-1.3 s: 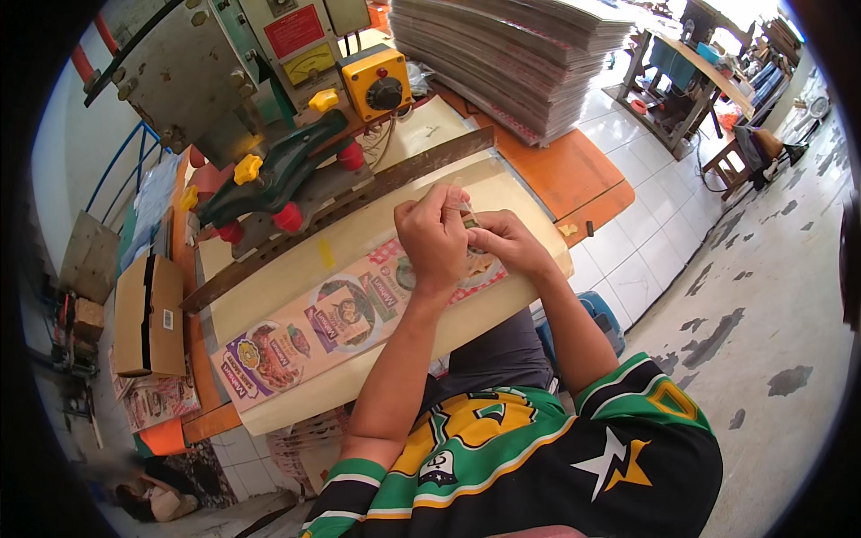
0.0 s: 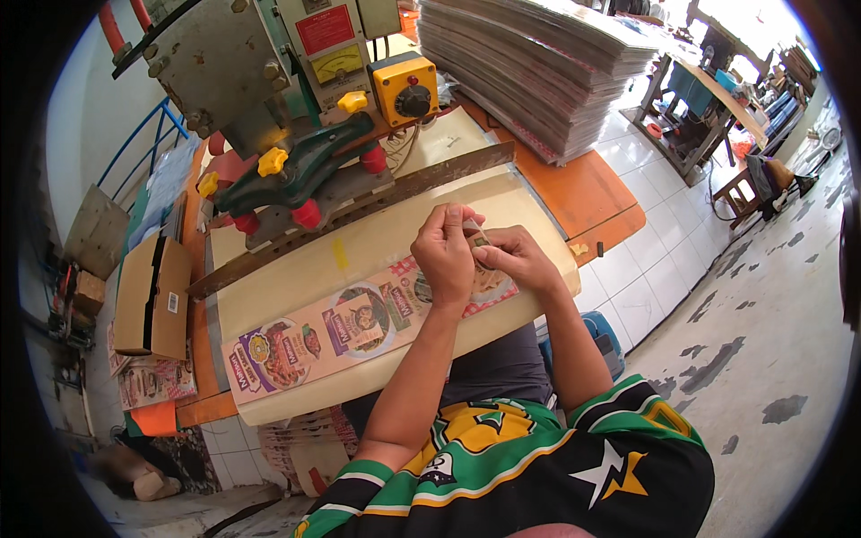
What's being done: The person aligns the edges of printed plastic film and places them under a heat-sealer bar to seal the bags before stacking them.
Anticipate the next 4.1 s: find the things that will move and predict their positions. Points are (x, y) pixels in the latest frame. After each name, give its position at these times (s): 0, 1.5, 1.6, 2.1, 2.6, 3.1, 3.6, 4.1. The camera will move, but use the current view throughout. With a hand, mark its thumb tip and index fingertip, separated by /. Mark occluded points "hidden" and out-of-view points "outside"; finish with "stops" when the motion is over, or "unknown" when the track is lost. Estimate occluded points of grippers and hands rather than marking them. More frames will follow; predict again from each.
printed food-label strip in clear plastic sleeve: (377, 311) (340, 297) (341, 298) (345, 298) (328, 298) (373, 281) (366, 286) (367, 286)
clear plastic trim strip: hidden (468, 240) (471, 246) (458, 213) (354, 170) (277, 209) (258, 234) hidden
left hand: (455, 204)/(471, 216) (454, 247)/(444, 232) (451, 245)/(445, 233) (447, 226)/(440, 234) (382, 208)/(400, 217) (294, 245)/(311, 236) (277, 258)/(285, 249) (357, 266)/(356, 234)
right hand: (479, 253)/(481, 262) (486, 248)/(469, 240) (486, 250)/(470, 241) (481, 256)/(470, 255) (477, 259)/(471, 259) (483, 252)/(475, 255) (479, 260)/(474, 260) (477, 263)/(480, 264)

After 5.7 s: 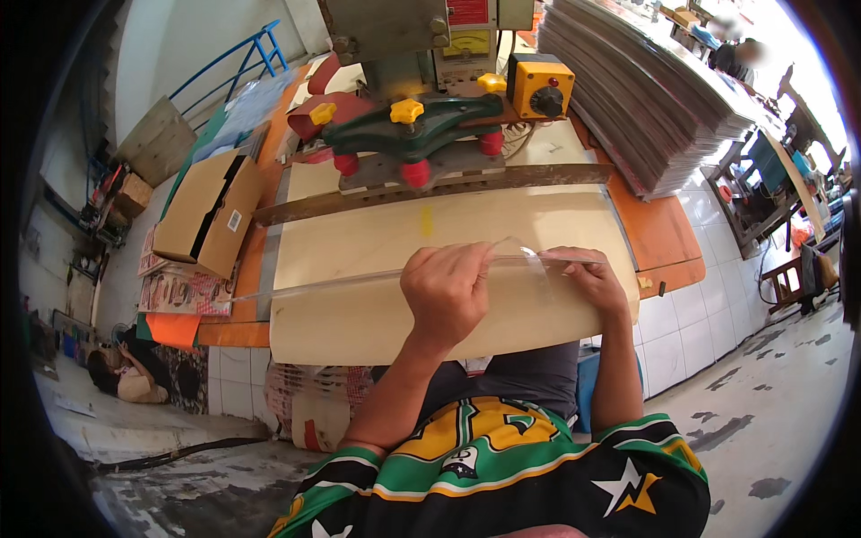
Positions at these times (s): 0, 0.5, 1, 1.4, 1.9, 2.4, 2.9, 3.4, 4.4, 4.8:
printed food-label strip in clear plastic sleeve: (401, 273) (400, 277) (412, 272) (399, 277) (425, 275) (450, 257) (459, 257) (468, 278) (476, 292) (476, 292)
clear plastic trim strip: (518, 249) (510, 236) (515, 265) (492, 243) (279, 242) (224, 290) (263, 312) hidden hidden hidden
left hand: (489, 251)/(487, 251) (484, 247)/(487, 252) (494, 258)/(490, 255) (477, 241)/(482, 247) (289, 234)/(326, 228) (215, 282)/(213, 255) (246, 312)/(249, 304) (260, 310)/(246, 285) (288, 282)/(293, 292) (287, 278)/(286, 303)
right hand: (560, 268)/(544, 256) (560, 272)/(544, 261) (558, 270)/(547, 269) (556, 272)/(553, 277) (555, 270)/(554, 274) (594, 248)/(583, 231) (613, 250)/(601, 234) (635, 239)/(615, 225) (647, 237)/(633, 226) (648, 237)/(635, 226)

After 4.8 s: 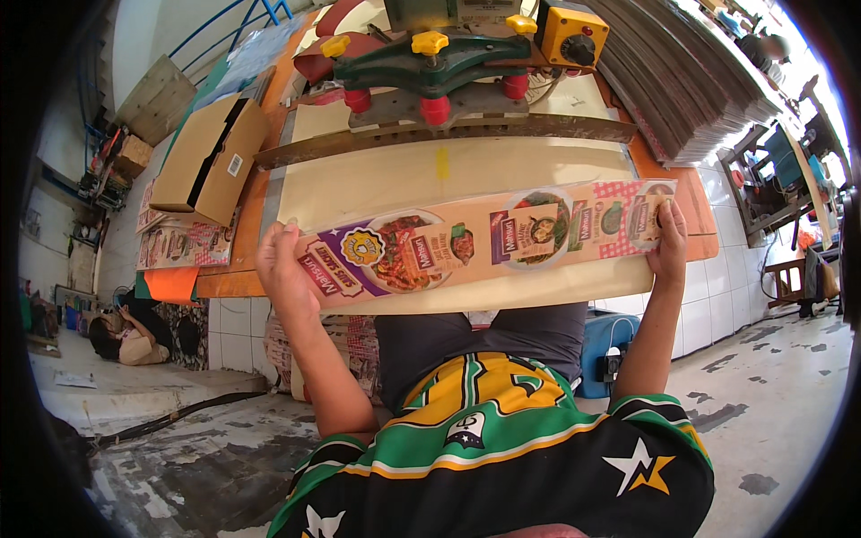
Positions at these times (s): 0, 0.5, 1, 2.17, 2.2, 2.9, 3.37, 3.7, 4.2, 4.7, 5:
printed food-label strip in clear plastic sleeve: (491, 241) (504, 224) (515, 221) (506, 230) (500, 234) (482, 273) (413, 273) (390, 293) (215, 362) (310, 355) (294, 342)
left hand: (289, 222)/(287, 249) (257, 196)/(262, 210) (269, 194)/(279, 208) (291, 227)/(297, 224) (288, 231)/(294, 229) (272, 323)/(290, 287) (420, 369)/(440, 310) (385, 325)/(381, 301) (205, 374)/(205, 356) (293, 366)/(296, 364) (281, 353)/(287, 353)
right hand: (667, 204)/(653, 191) (697, 203)/(686, 183) (707, 206)/(696, 187) (694, 208)/(685, 194) (691, 209)/(681, 196) (686, 217)/(674, 217) (631, 215)/(614, 215) (594, 227)/(568, 232) (584, 215)/(572, 217) stops

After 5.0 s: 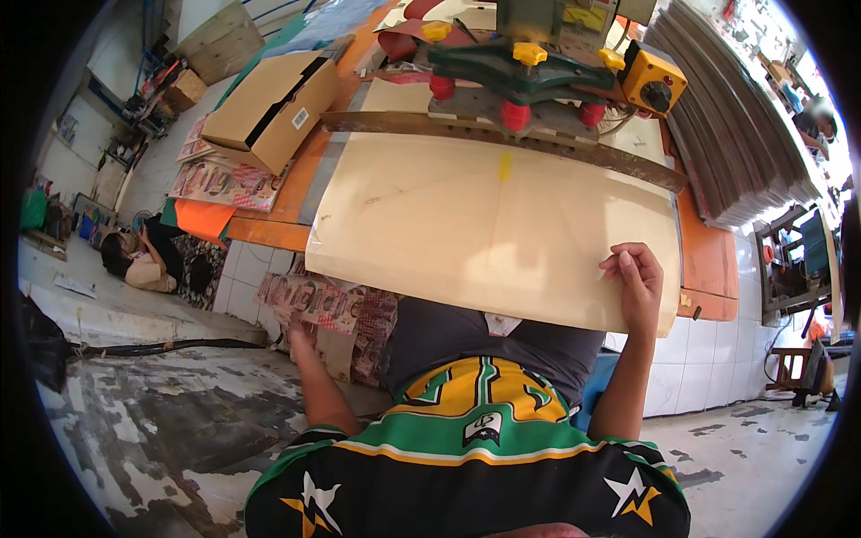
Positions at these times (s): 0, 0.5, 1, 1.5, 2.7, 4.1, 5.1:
left hand: (295, 309)/(300, 311) (301, 314)/(305, 310) (366, 331)/(368, 328) (376, 354)/(376, 349) (369, 362)/(368, 359) (380, 357)/(379, 356) (393, 360)/(390, 358)
right hand: (626, 253)/(616, 251) (629, 254)/(620, 252) (630, 254)/(620, 252) (627, 247)/(613, 243) (640, 243)/(620, 237) (649, 254)/(635, 243) (651, 248)/(641, 243)

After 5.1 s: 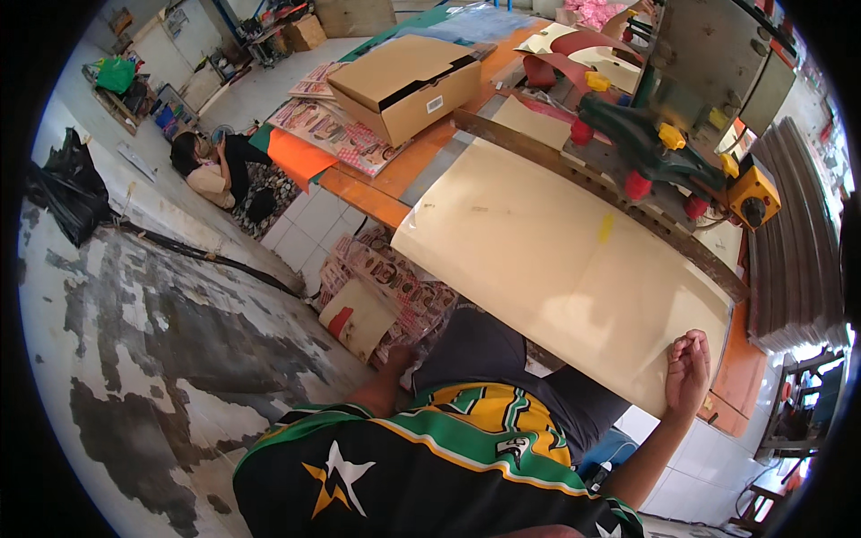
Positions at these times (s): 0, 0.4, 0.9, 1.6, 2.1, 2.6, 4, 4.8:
brown cardboard box: (404, 87) (404, 87) (404, 87) (404, 87) (407, 85) (407, 84) (374, 78) (393, 69)
left hand: (414, 359)/(412, 356) (414, 355)/(412, 355) (414, 355)/(412, 354) (301, 152)/(306, 151) (362, 82)/(372, 106) (373, 85)/(375, 94) (341, 82)/(340, 89) (367, 69)/(360, 84)

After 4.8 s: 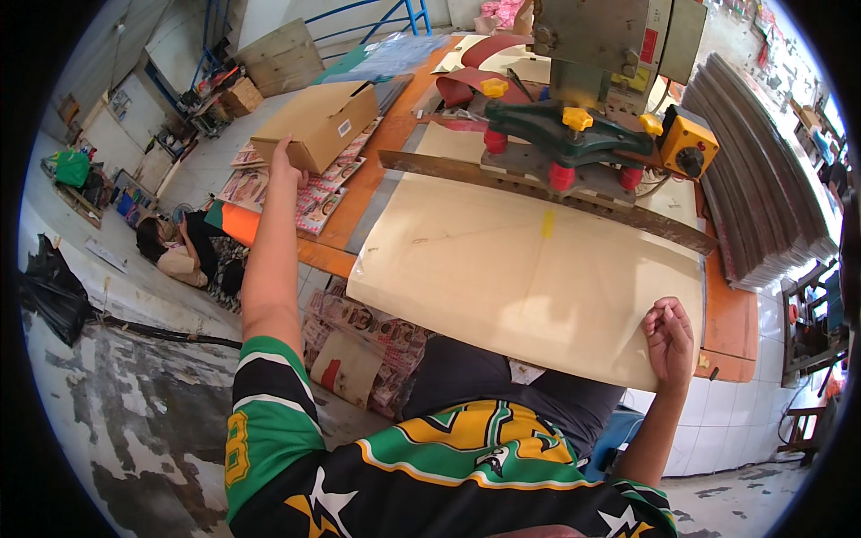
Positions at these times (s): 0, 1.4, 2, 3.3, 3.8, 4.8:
brown cardboard box: (316, 125) (350, 105) (344, 105) (345, 105) (352, 100) (370, 98)
left hand: (292, 132)/(290, 148) (348, 116)/(334, 105) (335, 112)/(325, 108) (316, 110)/(314, 125) (325, 119)/(326, 123) (400, 249)/(404, 239)

